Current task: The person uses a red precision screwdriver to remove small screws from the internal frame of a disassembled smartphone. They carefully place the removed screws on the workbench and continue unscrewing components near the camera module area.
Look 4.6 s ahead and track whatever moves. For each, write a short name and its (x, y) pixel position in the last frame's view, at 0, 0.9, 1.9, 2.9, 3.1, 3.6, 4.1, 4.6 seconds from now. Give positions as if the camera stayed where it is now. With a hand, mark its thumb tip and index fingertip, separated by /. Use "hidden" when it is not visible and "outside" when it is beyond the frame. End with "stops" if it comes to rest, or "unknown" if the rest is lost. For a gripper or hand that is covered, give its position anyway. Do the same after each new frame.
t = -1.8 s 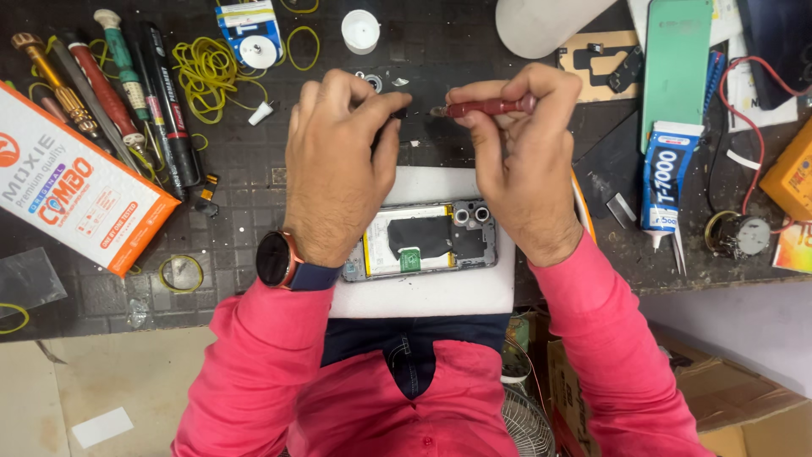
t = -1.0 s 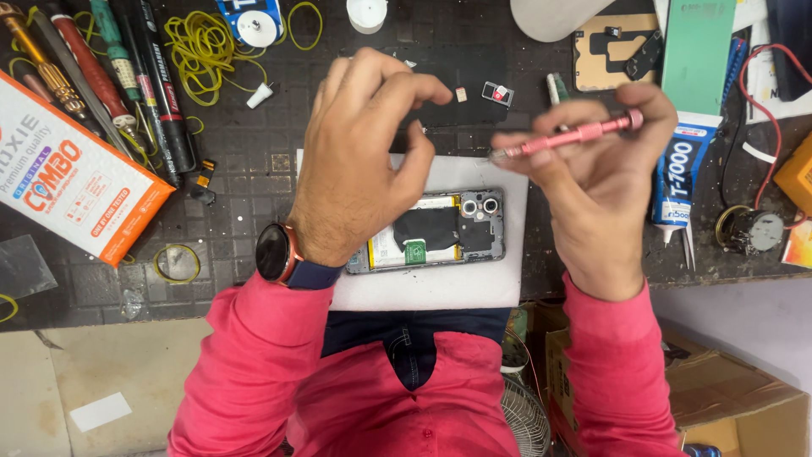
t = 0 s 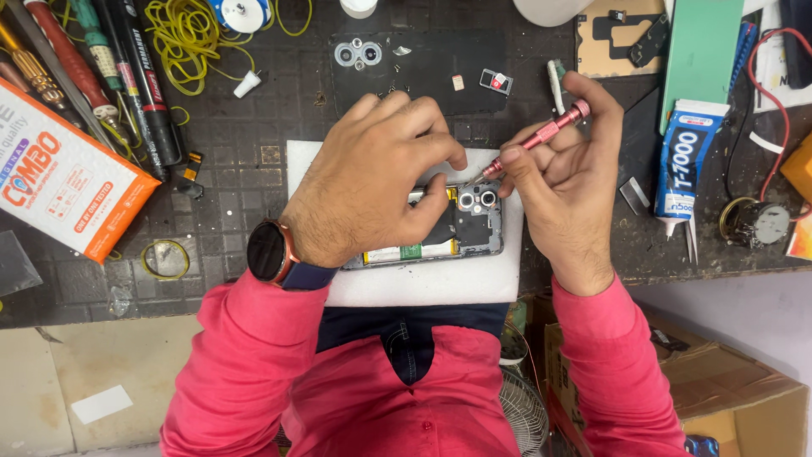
red precision screwdriver: (535, 140) (538, 144) (543, 162) (559, 160) (564, 160) (561, 162) (545, 155) (540, 155)
left hand: (436, 183)/(450, 169) (439, 185)/(446, 177) (457, 184)/(446, 177) (468, 189)/(455, 179) (468, 189)/(456, 179) (468, 188)/(458, 178) (419, 179)/(444, 157) (412, 177)/(439, 160)
right hand: (509, 146)/(567, 88) (511, 150)/(571, 102) (508, 166)/(586, 122) (530, 156)/(611, 122) (534, 159)/(617, 127) (530, 160)/(611, 129) (516, 156)/(589, 106) (511, 155)/(582, 112)

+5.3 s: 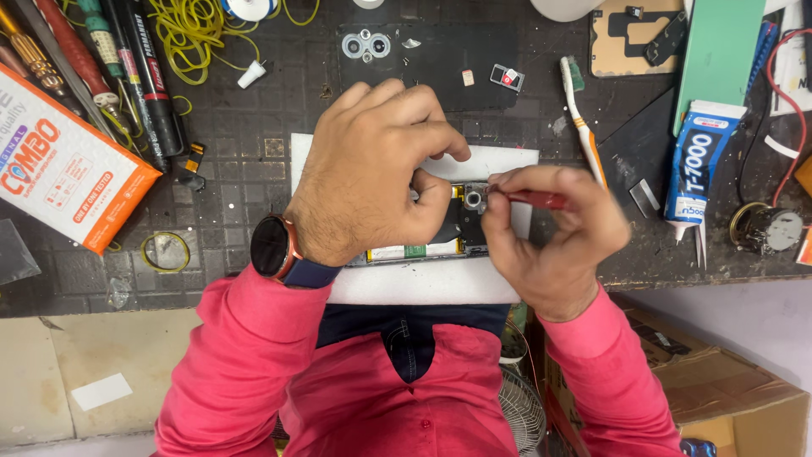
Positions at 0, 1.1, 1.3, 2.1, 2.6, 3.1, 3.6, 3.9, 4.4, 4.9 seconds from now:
red precision screwdriver: (533, 198) (524, 197) (535, 194) (542, 195) (529, 192) (518, 186) (544, 176) (548, 177) (586, 151) (578, 153)
left hand: (420, 179)/(448, 162) (403, 117)/(431, 118) (392, 111)/(423, 116) (383, 90)/(409, 84) (375, 96)/(390, 83) (386, 101)/(392, 81) (403, 93)/(398, 83) (401, 90)/(393, 83) (409, 91)/(394, 72) (398, 81)/(385, 70)
right hand: (492, 185)/(546, 159) (516, 214)/(563, 173) (504, 208)/(579, 191) (504, 208)/(584, 198) (515, 203)/(565, 181) (506, 200)/(529, 161) (544, 193)/(566, 156) (551, 188)/(575, 148) (577, 151)/(622, 127) (572, 153)/(616, 136)

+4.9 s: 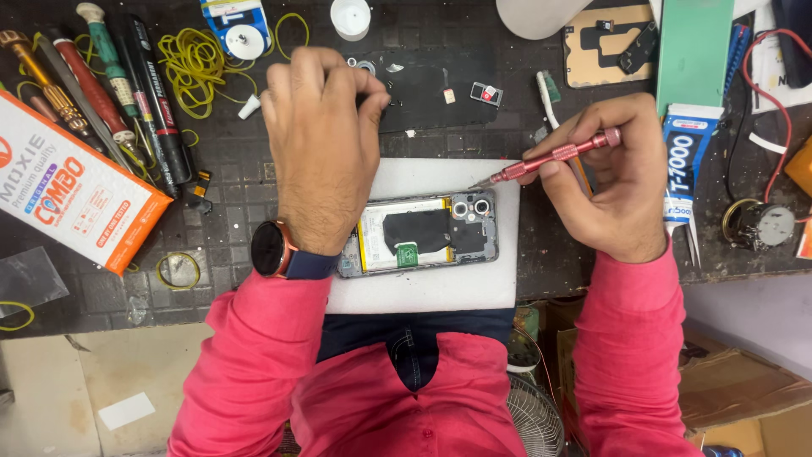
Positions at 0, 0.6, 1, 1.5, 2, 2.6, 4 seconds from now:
red precision screwdriver: (552, 156) (575, 157) (602, 149) (607, 244) (516, 255) (517, 273) (592, 211)
tiny black screw: hidden hidden hidden hidden (410, 249) (419, 244) (508, 212)
left hand: (382, 99)/(370, 91) (396, 88)/(372, 93) (400, 85)/(396, 87) (358, 220)/(395, 256) (391, 232)/(417, 252) (407, 227)/(424, 244) (418, 138)/(406, 149)
right hand: (547, 156)/(584, 138) (575, 153)/(630, 105) (568, 165)/(667, 75) (580, 261)/(720, 188) (456, 252)/(629, 239) (454, 247)/(614, 276) (552, 207)/(682, 212)

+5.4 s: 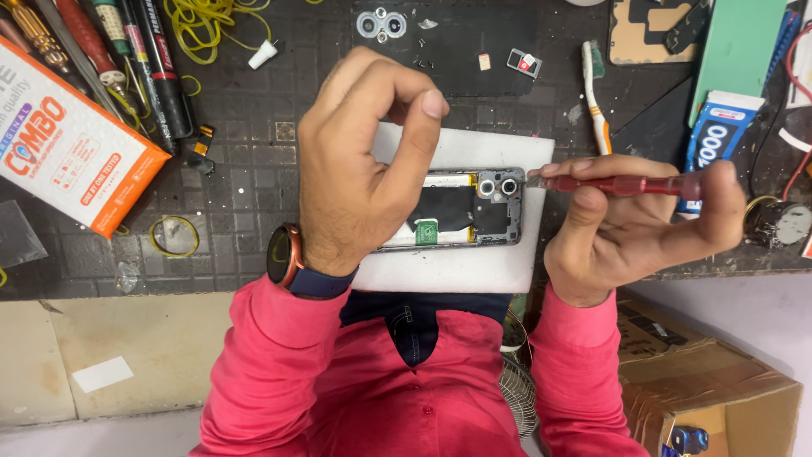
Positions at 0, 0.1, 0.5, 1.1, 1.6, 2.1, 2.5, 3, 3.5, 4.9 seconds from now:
red precision screwdriver: (615, 185) (615, 185) (592, 195) (576, 204) (553, 200) (574, 194) (560, 197) (583, 194) (568, 205) (635, 219)
left hand: (433, 95)/(424, 107) (417, 87)/(415, 93) (361, 108)/(350, 109) (363, 122)/(353, 133) (357, 118)/(348, 132) (366, 123)/(356, 133) (364, 121)/(355, 135) (364, 120)/(355, 133) (367, 118)/(358, 132) (387, 80)/(381, 71)
right hand: (589, 180)/(712, 182) (588, 181)/(714, 180) (566, 187)/(666, 186) (552, 196)/(639, 199) (521, 202)/(564, 184) (561, 198)/(608, 162) (559, 214)/(602, 183) (548, 203)/(620, 188) (542, 206)/(583, 193) (617, 205)/(687, 208)

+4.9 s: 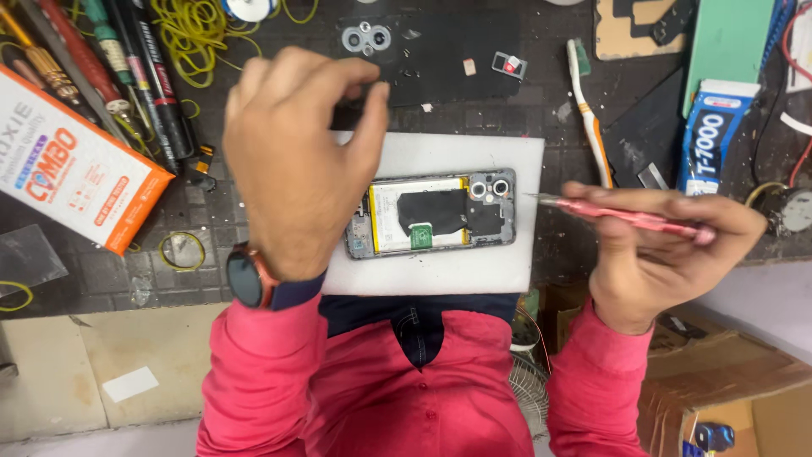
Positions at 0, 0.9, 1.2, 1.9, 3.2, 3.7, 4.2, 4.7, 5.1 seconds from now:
red precision screwdriver: (622, 217) (644, 201) (644, 202) (672, 187) (549, 217) (544, 217) (554, 212) (573, 203) (591, 237)
left hand: (370, 94)/(363, 86) (379, 78)/(365, 77) (337, 66)/(331, 66) (396, 155)/(377, 148) (443, 206)/(431, 197) (446, 210)/(435, 197) (438, 204)/(431, 196) (392, 138)/(390, 131) (444, 204)/(439, 186)
right hand: (603, 204)/(673, 204) (647, 188)/(695, 198) (650, 194)/(696, 200) (673, 189)/(741, 186) (517, 209)/(620, 209) (511, 216)/(612, 207) (525, 207)/(633, 196) (547, 198)/(650, 187) (548, 223)/(697, 240)

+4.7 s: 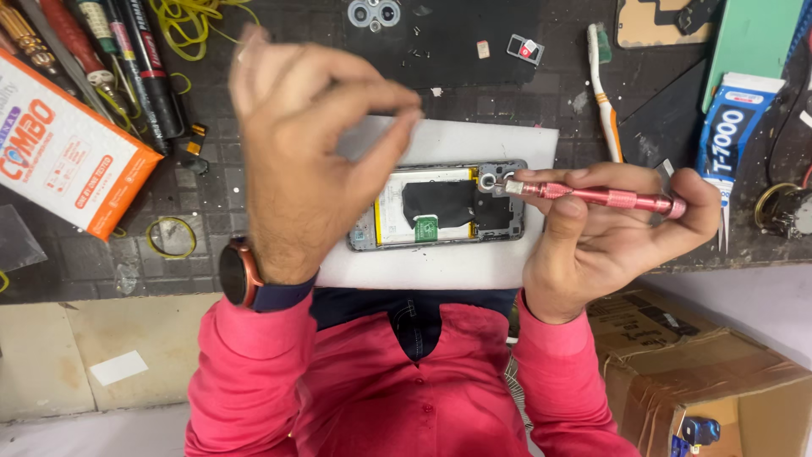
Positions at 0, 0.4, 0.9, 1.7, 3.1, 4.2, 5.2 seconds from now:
red precision screwdriver: (594, 196) (611, 233) (583, 247) (581, 228) (603, 215) (576, 217) (416, 244)
left hand: (402, 118)/(400, 109) (455, 192)/(452, 173) (456, 212)/(450, 194) (367, 110)/(366, 93) (428, 163)/(406, 153) (477, 197)/(469, 175) (307, 189)/(313, 191)
right hand: (566, 189)/(678, 182) (566, 217)/(727, 240) (536, 232)/(681, 259) (540, 209)/(672, 225) (573, 203)/(696, 212) (540, 204)/(655, 216) (385, 250)/(441, 210)

